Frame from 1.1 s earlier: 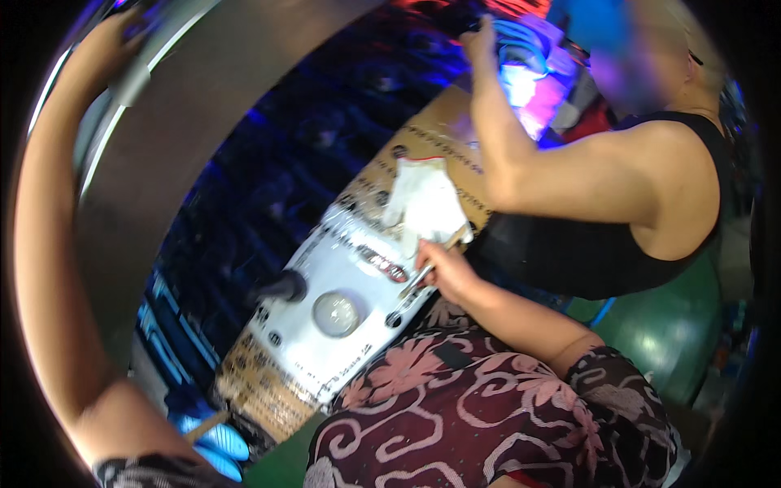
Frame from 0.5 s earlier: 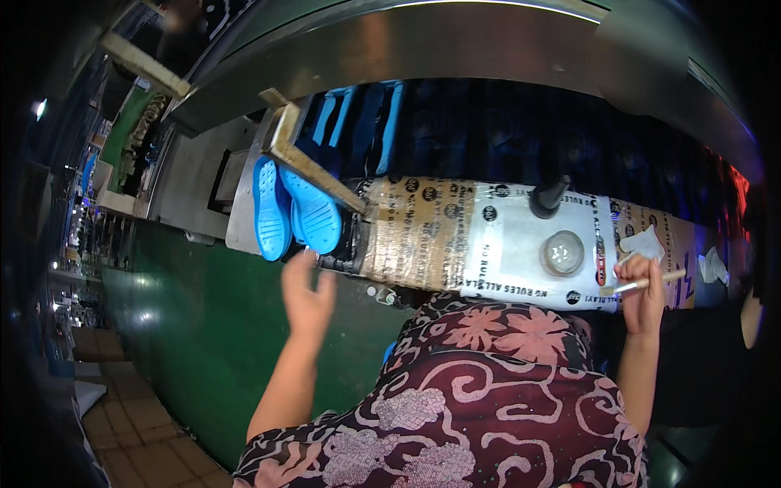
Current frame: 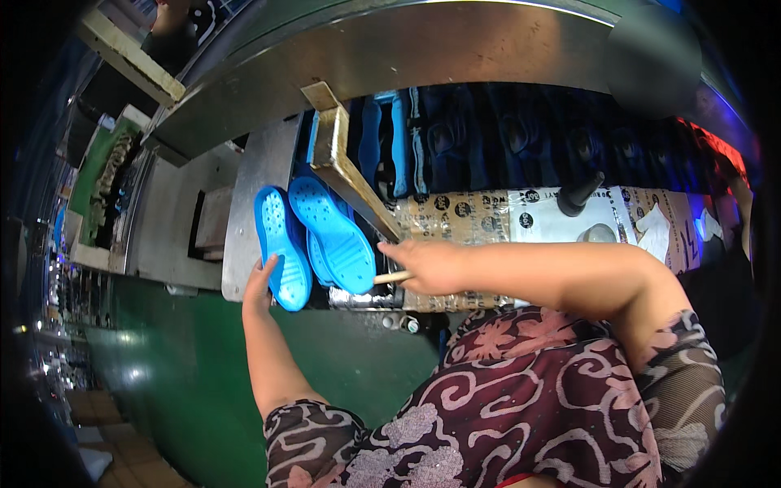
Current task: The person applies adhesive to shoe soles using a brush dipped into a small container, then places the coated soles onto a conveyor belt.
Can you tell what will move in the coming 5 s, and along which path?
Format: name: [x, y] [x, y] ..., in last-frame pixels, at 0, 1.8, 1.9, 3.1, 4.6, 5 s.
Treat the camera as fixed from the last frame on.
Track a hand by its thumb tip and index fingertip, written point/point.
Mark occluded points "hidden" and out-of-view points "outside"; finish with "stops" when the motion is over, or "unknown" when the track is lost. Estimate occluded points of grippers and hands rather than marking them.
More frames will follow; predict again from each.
wooden-handled glue brush: [393, 277] [644, 255] [644, 256] [634, 240] [649, 279] [646, 286]
blue shoe sole: [333, 234] [473, 243] [472, 244] [530, 253] [572, 204] [580, 238]
blue shoe sole: [282, 248] [556, 223] stops
left hand: [274, 255]/[275, 254] [460, 278]/[437, 247] [458, 280]/[434, 246] [520, 290]/[512, 279] [576, 268]/[573, 246] [588, 269]/[587, 244]
right hand: [404, 284]/[384, 244] [657, 238]/[636, 246] [654, 240]/[635, 247] [624, 229]/[618, 239] [635, 265]/[633, 272] [631, 273]/[631, 278]

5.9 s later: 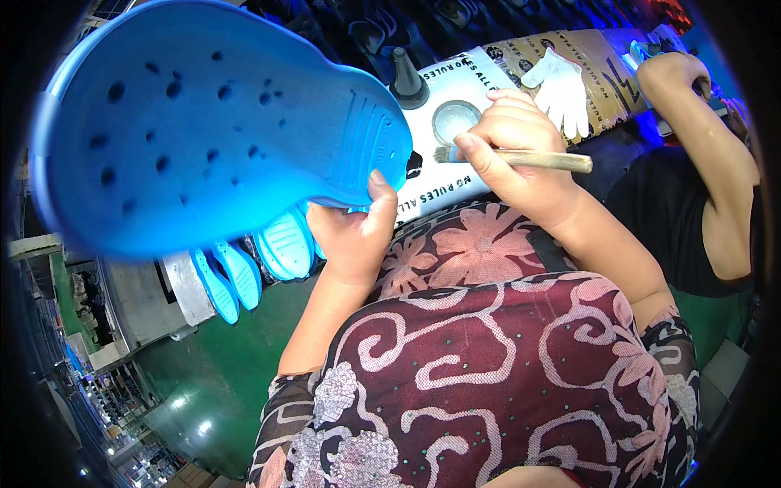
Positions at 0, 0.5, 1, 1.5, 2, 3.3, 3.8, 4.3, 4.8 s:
wooden-handled glue brush: [512, 157] [510, 165] [496, 190] [543, 153] [584, 148] [530, 127] [481, 174] [488, 164] [489, 173]
blue shoe sole: [238, 134] [253, 114] [243, 146] outside hidden hidden hidden hidden hidden
blue shoe sole: [286, 246] [286, 246] [286, 246] [286, 246] hidden [244, 196] [260, 113] [262, 114] [256, 124]
left hand: [381, 175]/[365, 160] [383, 175]/[362, 159] [384, 174]/[370, 160] [418, 161]/[396, 70] unknown
right hand: [456, 148]/[473, 155] [451, 155]/[468, 159] [446, 175]/[465, 175] [515, 136]/[523, 150] [566, 128]/[560, 144] [513, 100]/[500, 130] [435, 167]/[444, 174] [443, 155]/[454, 161] [438, 169]/[450, 172]

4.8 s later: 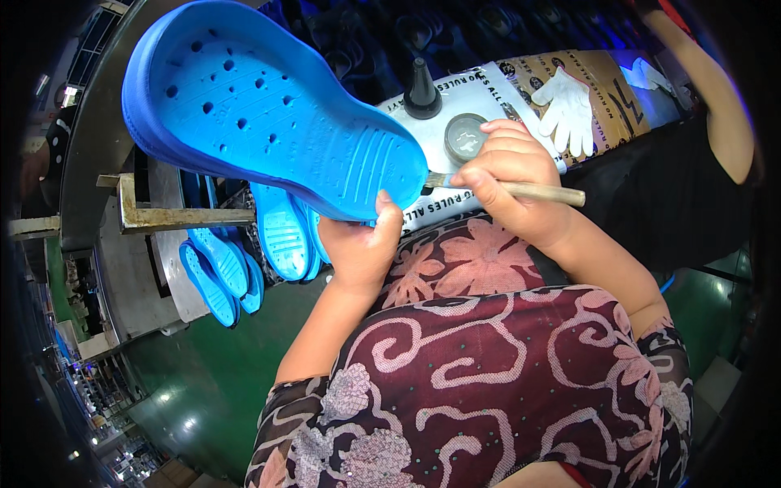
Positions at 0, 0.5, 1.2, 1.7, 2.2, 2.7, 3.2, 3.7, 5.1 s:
wooden-handled glue brush: [505, 188] [501, 192] [509, 172] [561, 167] [593, 172] [565, 165] [551, 166] [553, 161] [515, 200]
blue shoe sole: [283, 122] [268, 126] [286, 117] outside hidden hidden hidden hidden hidden
blue shoe sole: [326, 172] [326, 172] [326, 172] [326, 172] [326, 172] [326, 172] [326, 172] [320, 182] [312, 90]
left hand: [386, 194]/[372, 175] [388, 187]/[376, 170] [382, 186]/[352, 162] [441, 181]/[420, 101] unknown
right hand: [458, 182]/[467, 184] [459, 179]/[468, 186] [468, 162]/[473, 168] [539, 149]/[533, 163] [578, 150]/[567, 162] [547, 147]/[537, 163] [532, 146]/[522, 166] [536, 140]/[523, 161] [476, 186]/[490, 186]

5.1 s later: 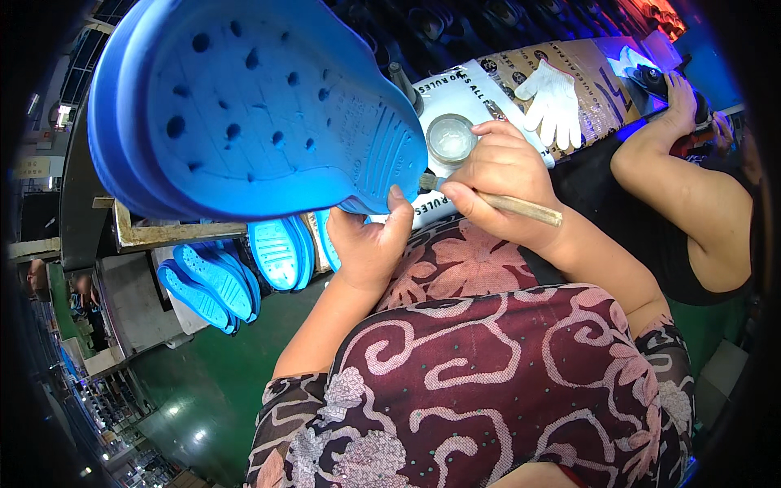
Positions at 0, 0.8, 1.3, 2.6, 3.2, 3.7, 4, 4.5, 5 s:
wooden-handled glue brush: [491, 200] [500, 186] [514, 173] [603, 161] [542, 142] [474, 127] [470, 129] [492, 139] [469, 181]
blue shoe sole: [271, 116] [257, 123] [273, 116] hidden hidden hidden hidden hidden hidden
blue shoe sole: [276, 248] [276, 248] [276, 248] hidden [268, 218] [301, 220] [307, 217] [273, 162] [269, 131]
left hand: [396, 192]/[369, 171] [393, 187]/[352, 160] [394, 187]/[353, 161] unknown
right hand: [449, 190]/[464, 188] [461, 170]/[468, 182] [468, 152]/[474, 173] [591, 135]/[578, 152] [528, 120]/[516, 143] [456, 119]/[464, 129] [454, 122]/[464, 131] [478, 114]/[468, 141] [434, 169]/[451, 182]

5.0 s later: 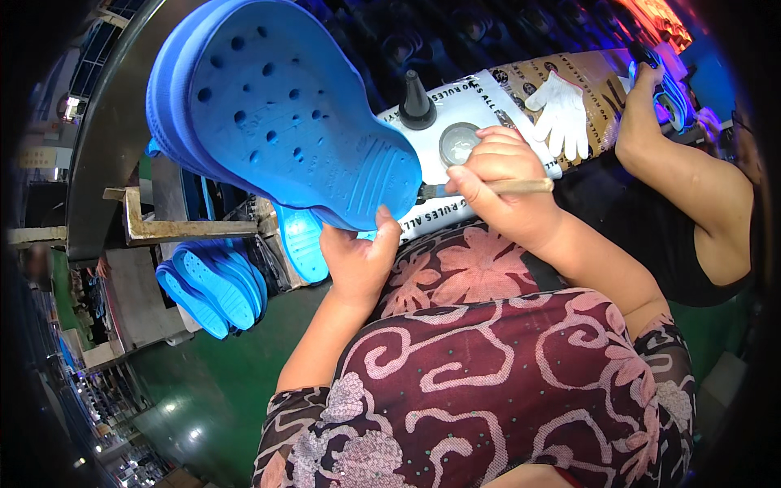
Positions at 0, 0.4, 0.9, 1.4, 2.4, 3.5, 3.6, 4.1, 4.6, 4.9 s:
wooden-handled glue brush: [486, 188] [497, 183] [489, 195] [484, 200] [581, 176] [478, 144] [484, 138] [516, 127] [504, 169] [484, 188]
blue shoe sole: [293, 128] [290, 133] [298, 162] [292, 164] hidden hidden hidden hidden hidden hidden
blue shoe sole: [350, 207] [350, 207] [350, 207] [350, 207] [350, 207] [350, 207] [350, 207] [334, 200] [291, 139] [290, 126]
left hand: [386, 211]/[363, 187] [386, 215]/[379, 205] [399, 206]/[395, 185] [400, 205]/[396, 179] unknown
right hand: [453, 175]/[467, 188] [457, 174]/[470, 181] [445, 196]/[460, 198] [447, 185]/[464, 189] [565, 155]/[560, 172] [459, 138]/[469, 145] [467, 131]/[476, 141] [496, 110]/[495, 128] [476, 153]/[473, 168] [448, 185]/[460, 186]

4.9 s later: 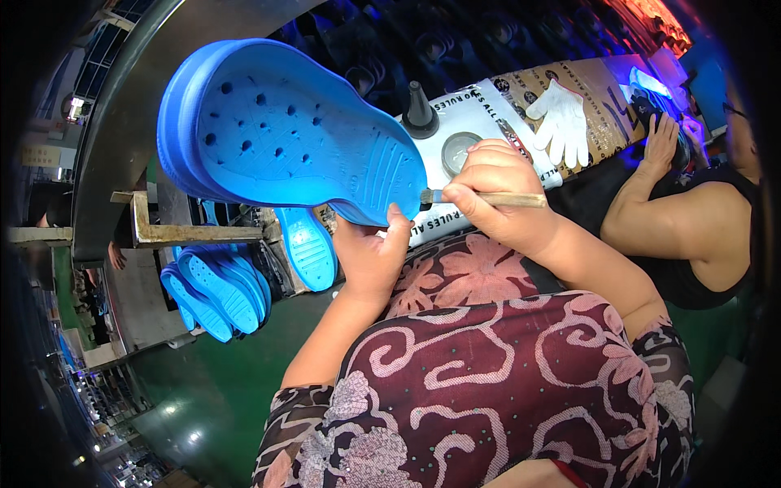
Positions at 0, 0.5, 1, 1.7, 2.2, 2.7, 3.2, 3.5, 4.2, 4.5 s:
wooden-handled glue brush: [483, 198] [490, 192] [502, 194] [488, 205] [555, 175] [578, 182] [546, 176] [518, 176] [503, 187] [491, 202]
blue shoe sole: [297, 137] [297, 135] [292, 144] [280, 148] [282, 75] hidden hidden hidden hidden hidden
blue shoe sole: [306, 244] [306, 244] [306, 244] [306, 244] [302, 235] [301, 232] [300, 229] [299, 224] [290, 148] [298, 130]
left hand: [395, 207]/[373, 189] [399, 211]/[382, 190] [405, 209]/[385, 184] [403, 209]/[382, 187] [361, 185]/[322, 130] unknown
right hand: [448, 194]/[460, 195] [453, 184]/[469, 189] [465, 187]/[476, 192] [448, 196]/[465, 199] [528, 153]/[533, 174] [560, 160]/[553, 179] [532, 158]/[521, 178] [499, 160]/[492, 182] [473, 171]/[474, 190] [455, 189]/[467, 198]

